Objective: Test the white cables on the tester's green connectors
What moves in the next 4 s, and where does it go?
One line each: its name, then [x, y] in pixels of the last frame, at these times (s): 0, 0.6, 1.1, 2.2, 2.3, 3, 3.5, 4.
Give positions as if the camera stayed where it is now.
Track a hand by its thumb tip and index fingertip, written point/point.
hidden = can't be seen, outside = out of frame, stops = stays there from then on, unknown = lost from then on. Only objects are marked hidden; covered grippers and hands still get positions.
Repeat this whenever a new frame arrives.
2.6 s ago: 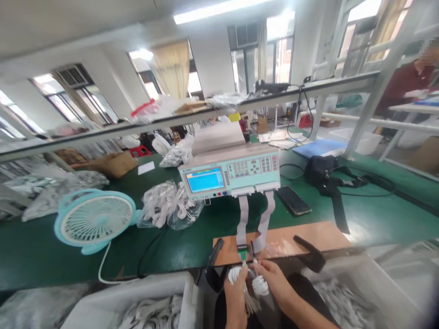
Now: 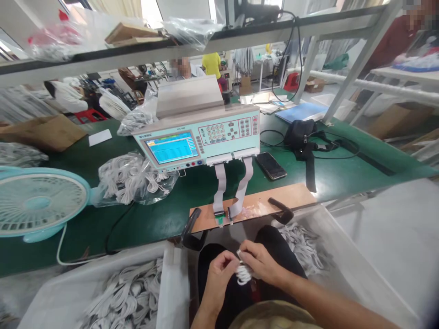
coiled white cable: [243, 272] [237, 251] [236, 248] [235, 246] stops
left hand: [239, 261]/[238, 266] [227, 240]/[229, 246] [228, 240]/[228, 240] [223, 231]/[226, 237] [223, 230]/[226, 235] [140, 305]/[142, 292] [159, 321]/[156, 314] outside
right hand: [241, 253]/[244, 262] [234, 231]/[237, 236] [233, 230]/[237, 235] [230, 228]/[233, 234] [230, 228]/[233, 233] [229, 230]/[231, 229] stops

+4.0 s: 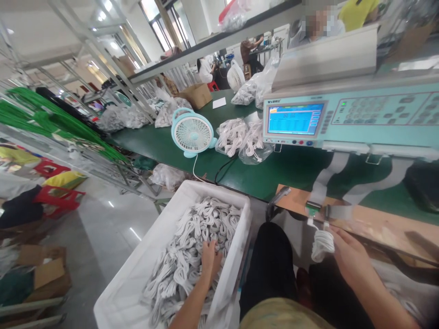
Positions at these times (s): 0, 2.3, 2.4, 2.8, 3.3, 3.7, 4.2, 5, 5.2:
coiled white cable: [322, 245] [327, 244] [329, 246] [331, 260] hidden hidden hidden hidden hidden
coiled white cable: hidden hidden hidden [314, 256] [343, 272] [366, 279] [359, 275] [315, 276] [314, 277]
coiled white cable: hidden hidden hidden [297, 273] [329, 309] [333, 319] [337, 307] [317, 310] [314, 308]
right hand: [327, 229]/[323, 226] [336, 227]/[327, 234] [336, 227]/[328, 235] [329, 232]/[331, 244] [386, 295]/[365, 279] [364, 272]/[352, 267] unknown

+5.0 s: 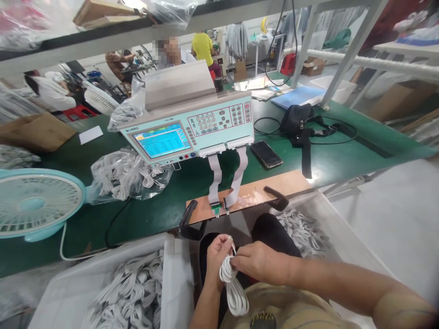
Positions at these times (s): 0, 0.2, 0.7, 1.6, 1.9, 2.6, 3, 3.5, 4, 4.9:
coiled white cable: [227, 270] [227, 272] [234, 237] [229, 232] [231, 232] [229, 230] [228, 229] [230, 232] [246, 251] hidden
coiled white cable: [237, 297] [234, 300] [236, 265] [230, 262] [226, 264] [232, 255] [225, 247] hidden hidden [242, 249]
left hand: [232, 239]/[231, 243] [233, 240]/[232, 244] [227, 228]/[226, 229] [222, 223]/[224, 223] [220, 222]/[225, 225] [218, 220]/[223, 227] [218, 216]/[223, 223] [224, 219]/[228, 227] [229, 222]/[235, 226] [236, 241]/[239, 252]
right hand: [236, 265]/[238, 269] [238, 267]/[238, 269] [234, 225]/[237, 227] [226, 219]/[231, 223] [225, 215]/[230, 221] [224, 217]/[226, 221] [224, 220]/[226, 224] [226, 222]/[231, 228] [249, 259]/[247, 250] [239, 260]/[235, 242]

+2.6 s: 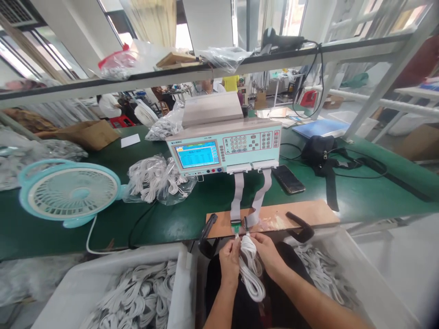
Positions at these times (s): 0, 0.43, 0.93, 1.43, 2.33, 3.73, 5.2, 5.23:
coiled white cable: [250, 253] [248, 251] [250, 256] [267, 281] hidden hidden hidden hidden
coiled white cable: [251, 282] [244, 272] hidden hidden [265, 277] [256, 288] [248, 255] [248, 255]
left hand: [239, 239]/[242, 249] [241, 235]/[242, 244] [245, 240]/[248, 250] [253, 243]/[257, 250] [259, 267]/[261, 281] [257, 267]/[259, 270] [240, 243]/[241, 254] [240, 243]/[241, 254]
right hand: [248, 237]/[247, 243] [246, 241]/[246, 245] [249, 244]/[252, 251] [271, 291]/[267, 281] [263, 289]/[257, 267] [252, 277]/[255, 274] [248, 238]/[250, 247] [248, 238]/[250, 247]

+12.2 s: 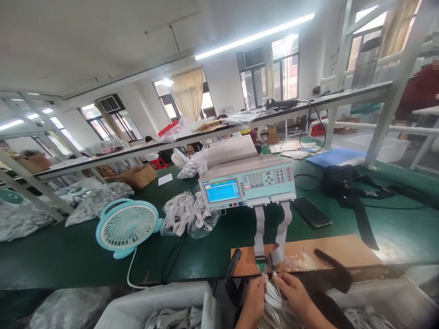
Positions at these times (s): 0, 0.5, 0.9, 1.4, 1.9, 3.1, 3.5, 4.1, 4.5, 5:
coiled white cable: [272, 294] [281, 314] hidden hidden hidden hidden hidden hidden hidden hidden
coiled white cable: [281, 316] outside outside outside outside [280, 304] [278, 301] [276, 297] stops
coiled white cable: [270, 321] outside outside outside outside outside outside [283, 326] outside [276, 310]
left hand: [267, 273]/[273, 292] [275, 285]/[281, 305] [273, 296]/[280, 318] outside outside [270, 297]/[271, 291] [270, 282]/[274, 293] [266, 278]/[268, 292] [267, 277]/[271, 286] [264, 270]/[269, 281]
right hand: [274, 274]/[278, 287] [280, 287]/[288, 299] outside/[336, 326] [316, 319]/[311, 316] outside [278, 283]/[282, 290] [276, 279]/[282, 289] [274, 275]/[279, 286] [273, 273]/[279, 287] [274, 274]/[273, 285]

